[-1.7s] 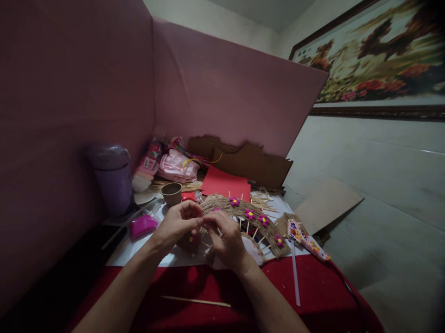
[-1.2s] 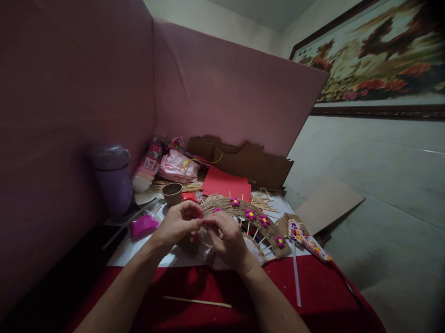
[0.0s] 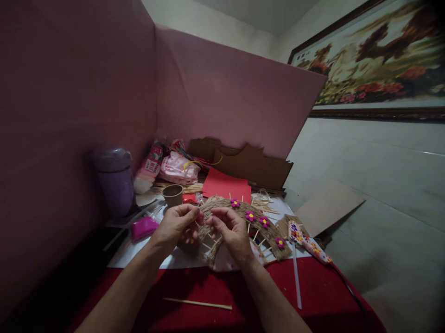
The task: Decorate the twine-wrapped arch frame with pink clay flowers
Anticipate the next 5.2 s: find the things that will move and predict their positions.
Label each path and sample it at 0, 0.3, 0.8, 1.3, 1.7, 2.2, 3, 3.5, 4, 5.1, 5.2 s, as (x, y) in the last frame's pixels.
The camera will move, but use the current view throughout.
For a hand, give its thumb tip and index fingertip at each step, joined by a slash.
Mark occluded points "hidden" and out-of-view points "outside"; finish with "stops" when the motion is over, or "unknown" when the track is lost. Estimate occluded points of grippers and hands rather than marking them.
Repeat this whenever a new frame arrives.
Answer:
small piece of pink clay: (200, 216) (205, 220) (208, 224) (207, 224) (207, 222) (204, 222) (209, 216) (210, 217) (211, 217) (219, 219) (218, 217)
left hand: (202, 208)/(200, 218) (206, 214)/(205, 217) (209, 216)/(203, 223) (209, 216)/(203, 221) (208, 220)/(204, 220) (207, 222)/(202, 217) (208, 216)/(207, 216) (210, 217)/(209, 220) (211, 216)/(207, 218) (204, 211)/(202, 216) (200, 205)/(202, 215)
right hand: (212, 219)/(211, 214) (208, 224)/(207, 223) (209, 225)/(205, 222) (210, 226)/(205, 224) (209, 224)/(206, 223) (207, 228)/(202, 227) (213, 219)/(213, 216) (215, 218)/(211, 217) (214, 218)/(213, 217) (219, 214)/(218, 222) (221, 213)/(217, 223)

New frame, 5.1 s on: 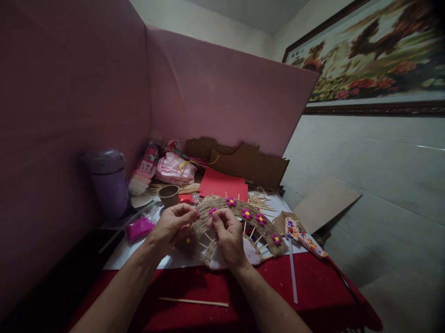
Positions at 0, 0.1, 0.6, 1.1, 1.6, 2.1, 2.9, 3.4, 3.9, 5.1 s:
small piece of pink clay: (213, 217) (213, 216) (213, 213) (213, 213) (213, 215) (209, 219) (206, 220) (206, 221) (192, 235) (189, 238)
left hand: (198, 210)/(197, 216) (194, 205)/(196, 215) (195, 204)/(194, 215) (196, 206)/(192, 214) (194, 213)/(191, 213) (191, 232)/(190, 233) (184, 235)/(188, 238) (190, 236)/(189, 237) (180, 217)/(178, 220) (178, 224)/(180, 219)
right hand: (214, 213)/(213, 221) (215, 212)/(212, 221) (213, 213)/(211, 222) (212, 214)/(210, 222) (211, 216)/(209, 227) (209, 218)/(209, 228) (206, 220)/(207, 230) (206, 221)/(207, 230) (200, 239)/(189, 237) (196, 244)/(186, 239)

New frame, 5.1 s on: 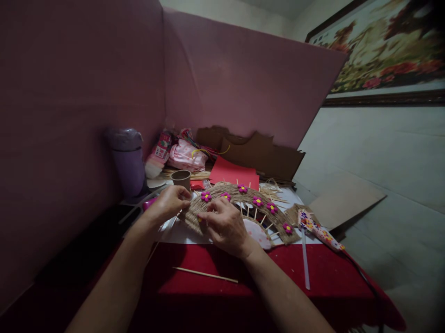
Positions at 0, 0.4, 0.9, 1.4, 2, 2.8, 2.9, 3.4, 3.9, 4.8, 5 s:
small piece of pink clay: (200, 216) (198, 216) (200, 215) (207, 209) (216, 200) (214, 202) (214, 202) (213, 202) (225, 196) stops
left hand: (189, 204)/(191, 200) (189, 205)/(191, 200) (190, 204)/(191, 201) (185, 189)/(186, 184) (215, 194)/(212, 201) (217, 201)/(213, 193) (217, 202)/(213, 192) (216, 201)/(213, 193) (209, 190)/(210, 186) (224, 204)/(224, 203) (225, 200)/(218, 201)
right hand: (206, 222)/(197, 217) (202, 221)/(195, 217) (203, 220)/(198, 217) (227, 206)/(215, 197) (220, 207)/(218, 200) (218, 205)/(214, 205) (215, 206)/(213, 203) (216, 207)/(211, 205) (224, 196)/(221, 199) (226, 194)/(220, 208) (227, 191)/(222, 204)

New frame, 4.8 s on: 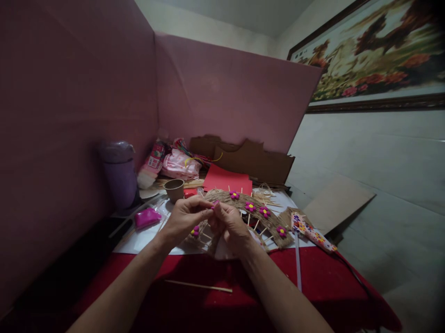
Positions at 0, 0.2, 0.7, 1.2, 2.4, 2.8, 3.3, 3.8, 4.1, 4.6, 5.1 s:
small piece of pink clay: (215, 206) (217, 204) (215, 204) (214, 204) (207, 210) (207, 210) (207, 210) (208, 210) (207, 211) (207, 212) (202, 220)
left hand: (215, 212)/(215, 211) (216, 208)/(210, 209) (208, 206)/(208, 203) (209, 203)/(204, 200) (187, 233)/(191, 233) (187, 234)/(188, 235) (184, 232)/(187, 235) (186, 234)/(191, 236) (187, 232)/(188, 233) (183, 233)/(176, 231) (197, 229)/(192, 238)
right hand: (216, 202)/(213, 216) (218, 199)/(214, 212) (217, 200)/(214, 211) (214, 201)/(214, 214) (207, 209)/(209, 222) (207, 209)/(208, 222) (207, 209)/(208, 222) (206, 209)/(209, 222) (206, 210)/(207, 222) (207, 211)/(208, 222) (204, 218)/(200, 225)

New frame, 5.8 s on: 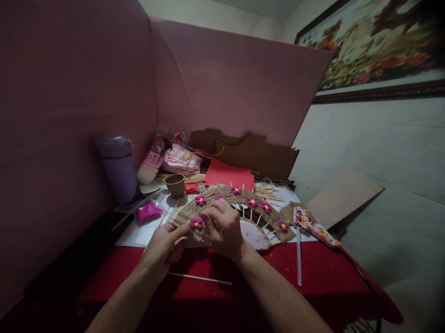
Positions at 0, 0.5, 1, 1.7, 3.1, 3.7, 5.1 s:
bag of magenta clay: (148, 212) (148, 212) (148, 212) (152, 210) (199, 201) (198, 203) (199, 206)
left hand: (195, 221)/(189, 233) (196, 219)/(190, 231) (197, 220)/(191, 228) (155, 212)/(154, 203) (197, 206)/(208, 188) (198, 207)/(205, 192) (199, 210)/(204, 196)
right hand: (203, 214)/(201, 220) (202, 213)/(201, 221) (203, 213)/(202, 221) (201, 214)/(201, 221) (212, 199)/(210, 202) (210, 202)/(208, 206) (208, 209)/(204, 209)

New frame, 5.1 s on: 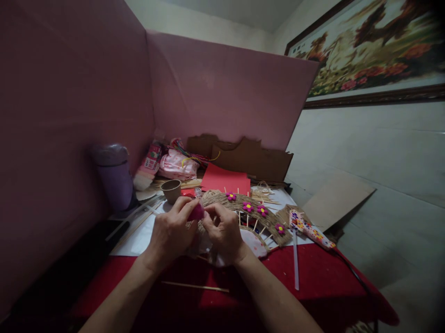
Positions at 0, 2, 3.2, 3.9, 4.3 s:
bag of magenta clay: (195, 212) hidden (190, 213) (199, 221) hidden
long red cord: hidden (161, 234) (211, 132) (172, 224) (158, 235)
left hand: (196, 216)/(200, 201) (195, 222)/(198, 210) (191, 216)/(196, 201) (197, 223)/(204, 211) (196, 222)/(199, 222)
right hand: (205, 215)/(201, 215) (187, 207)/(189, 218) (222, 74)/(218, 89) (171, 193)/(177, 197) (178, 217)/(176, 219)

